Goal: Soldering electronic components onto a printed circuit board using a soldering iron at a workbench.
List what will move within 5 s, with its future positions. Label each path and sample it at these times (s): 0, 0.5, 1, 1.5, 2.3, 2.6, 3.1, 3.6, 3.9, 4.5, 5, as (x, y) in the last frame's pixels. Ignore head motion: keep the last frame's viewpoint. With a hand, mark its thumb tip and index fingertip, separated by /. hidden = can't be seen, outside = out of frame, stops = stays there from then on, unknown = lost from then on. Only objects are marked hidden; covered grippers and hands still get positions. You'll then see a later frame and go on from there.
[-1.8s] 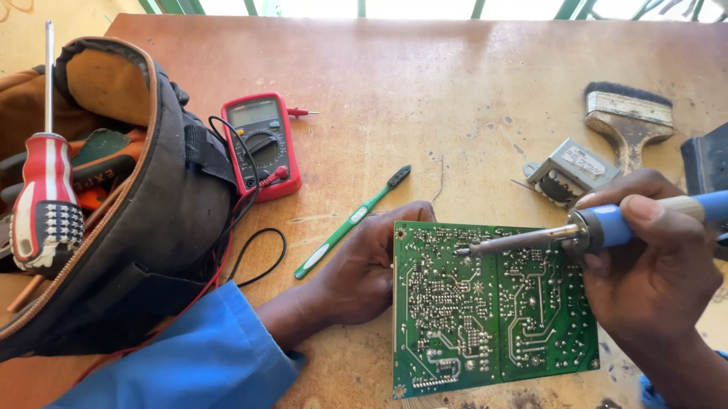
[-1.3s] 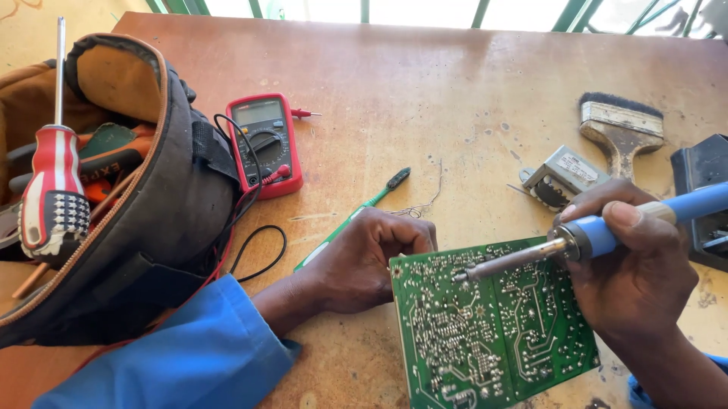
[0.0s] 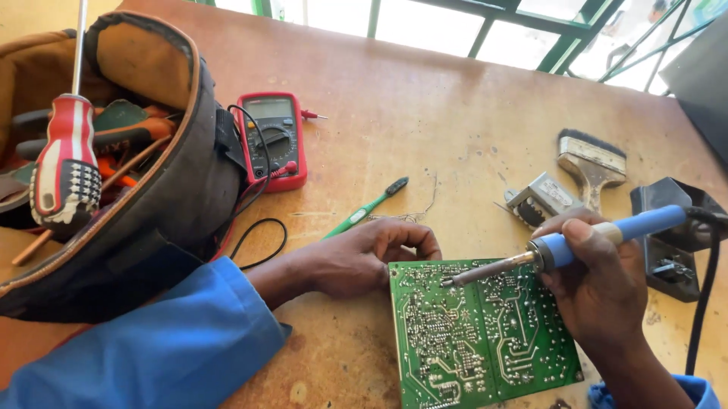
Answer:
green printed circuit board: (483, 333) (487, 332) (483, 331) (489, 331) (487, 327) (486, 326) (483, 324) (484, 323) (484, 320) (481, 309) (481, 293)
left hand: (429, 286)/(436, 279) (414, 298)/(431, 287) (393, 327)/(425, 297) (408, 319)/(436, 297) (406, 322)/(437, 302) (404, 321)/(436, 302) (400, 321)/(436, 299) (402, 315)/(442, 289) (411, 309)/(438, 281) (417, 295)/(448, 258) (415, 254)/(436, 236)
right hand: (570, 225)/(547, 237) (567, 227)/(542, 238) (562, 224)/(537, 237) (569, 219)/(540, 235) (572, 225)/(543, 239) (573, 226)/(543, 238) (577, 228)/(550, 237) (571, 239)/(549, 237) (580, 232)/(553, 236) (586, 233)/(560, 233) (592, 226)/(560, 228)

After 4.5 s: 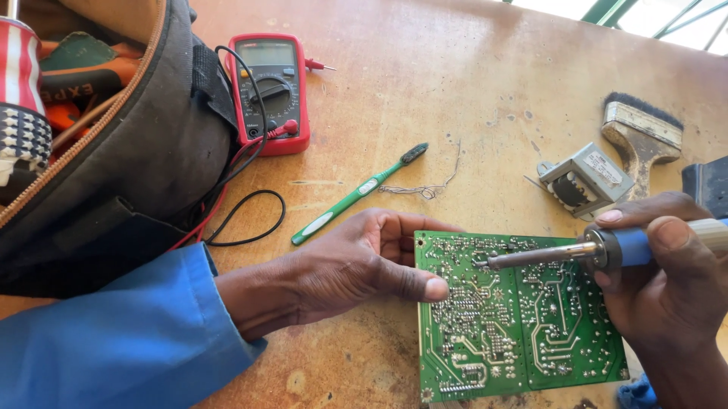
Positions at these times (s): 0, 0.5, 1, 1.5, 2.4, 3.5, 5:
green printed circuit board: (519, 314) (517, 292) (518, 308) (518, 306) (528, 348) (512, 306) (516, 331)
blue-handled soldering iron: (628, 247) (631, 239) (640, 229) (633, 228) (624, 244) (619, 217) (615, 227)
left hand: (443, 295)/(477, 247) (440, 242)/(463, 220) (451, 268)/(465, 236) (462, 268)/(470, 240) (476, 323)/(458, 310) (446, 251)/(476, 240) (473, 297)/(465, 286)
right hand: (656, 228)/(615, 224) (664, 219)/(615, 218) (681, 200)/(619, 212) (671, 202)/(615, 215) (653, 211)/(594, 226) (662, 185)/(596, 205) (656, 192)/(593, 212)

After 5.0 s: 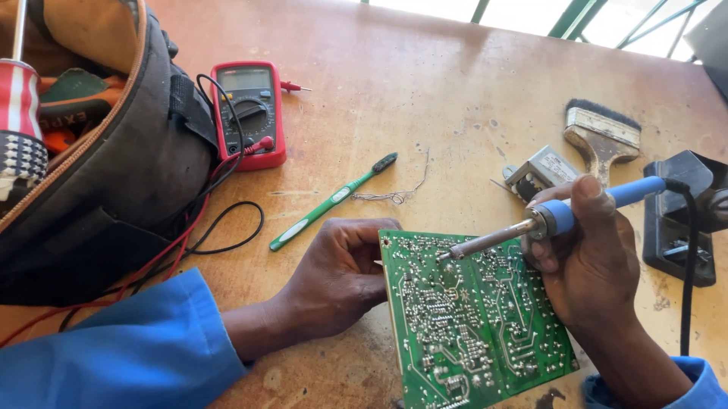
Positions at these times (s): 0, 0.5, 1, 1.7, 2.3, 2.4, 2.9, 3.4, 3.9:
green printed circuit board: (477, 320) (477, 326) (452, 278) stops
blue-handled soldering iron: (557, 217) (564, 215) (579, 212) (564, 217) (529, 245) (526, 244) (526, 239) (714, 204) outside
small black electronic component: hidden hidden hidden (421, 223) (445, 288) (446, 289) (446, 292) (567, 202) hidden
left hand: (427, 286)/(419, 276) (418, 283)/(400, 285) (362, 194)/(354, 196) (421, 230)/(406, 240) (442, 299)/(426, 287) (442, 301)/(429, 288) (439, 302)/(433, 288) (452, 295)/(430, 279) (426, 276)/(414, 261)
right hand: (586, 182)/(540, 205) (592, 178)/(549, 202) (609, 175)/(566, 199) (560, 236)/(550, 197) (473, 308)/(506, 231) (472, 306)/(507, 228) (469, 313)/(511, 219) (580, 205)/(691, 151) (711, 209)/outside

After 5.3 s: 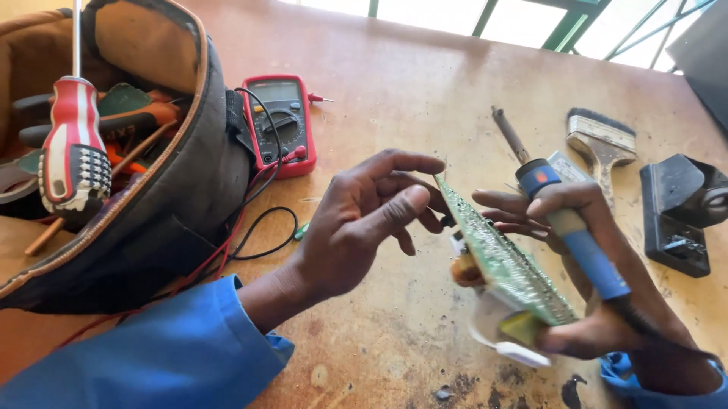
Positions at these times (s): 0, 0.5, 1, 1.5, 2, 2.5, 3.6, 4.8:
green printed circuit board: (500, 264) (572, 232) (553, 239) (481, 266) (495, 274) stops
blue-handled soldering iron: (554, 204) (540, 166) (527, 171) (524, 211) (613, 211) (588, 231) (577, 246) (570, 237)
left hand: (425, 194)/(442, 171) (452, 232)/(456, 217) (457, 237)/(458, 233) (417, 237)/(439, 240) (426, 237)/(437, 237) (418, 238)/(427, 237) (418, 236)/(429, 235) (412, 238)/(427, 236)
right hand: (529, 338)/(529, 216) (637, 274)/(601, 181) (630, 303)/(576, 203) (487, 349)/(502, 239) (679, 227)/(606, 182) (613, 205)/(576, 218) (605, 254)/(611, 249) (581, 231)/(575, 223)

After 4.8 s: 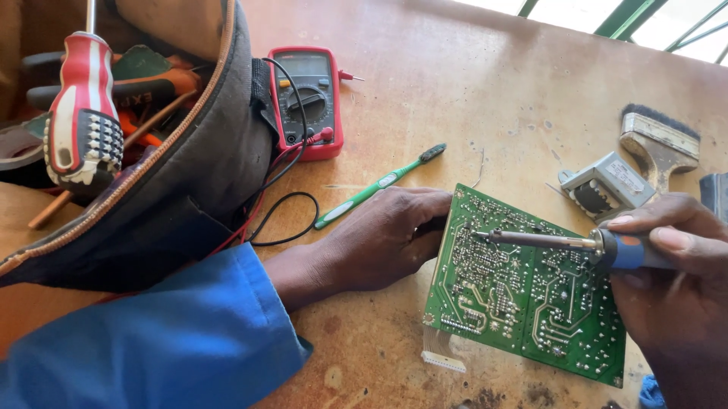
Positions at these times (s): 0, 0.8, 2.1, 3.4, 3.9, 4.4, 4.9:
green printed circuit board: (530, 285) (527, 283) (534, 297) (538, 298) (538, 298) (541, 301) (547, 305)
blue-handled soldering iron: (628, 250) (614, 296) (618, 275) (602, 214) (611, 222) (611, 236) (620, 246)
left hand: (445, 237)/(463, 236) (433, 239)/(456, 247) (452, 254)/(462, 253) (437, 249)/(438, 253) (449, 255)/(447, 262) (458, 260)/(472, 261) (468, 268)/(481, 261)
right hand: (642, 243)/(636, 235) (646, 273)/(613, 277) (604, 252)/(620, 255) (618, 191)/(618, 212) (634, 196)/(625, 223) (636, 225)/(629, 228) (651, 240)/(634, 235)

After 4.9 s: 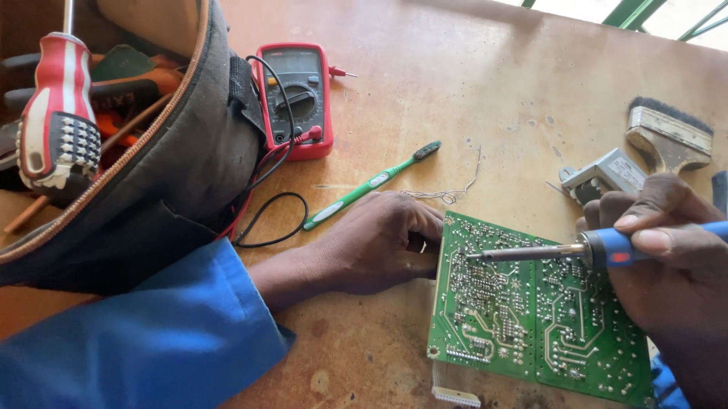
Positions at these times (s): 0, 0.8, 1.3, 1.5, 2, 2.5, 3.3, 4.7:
blue-handled soldering iron: (614, 248) (608, 247) (614, 240) (618, 236) (620, 239) (622, 245) (641, 254) (655, 261)
left hand: (457, 269)/(471, 262) (445, 265)/(440, 271) (449, 249)/(460, 252) (447, 256)/(458, 259) (446, 255)/(441, 258) (440, 252)/(455, 257) (435, 257)/(431, 265) (435, 263)/(421, 264)
right hand: (647, 242)/(629, 236) (642, 240)/(625, 234) (643, 224)/(630, 228) (644, 221)/(631, 226) (649, 223)/(634, 227) (647, 234)/(637, 238) (679, 241)/(659, 242) (694, 252)/(684, 247)

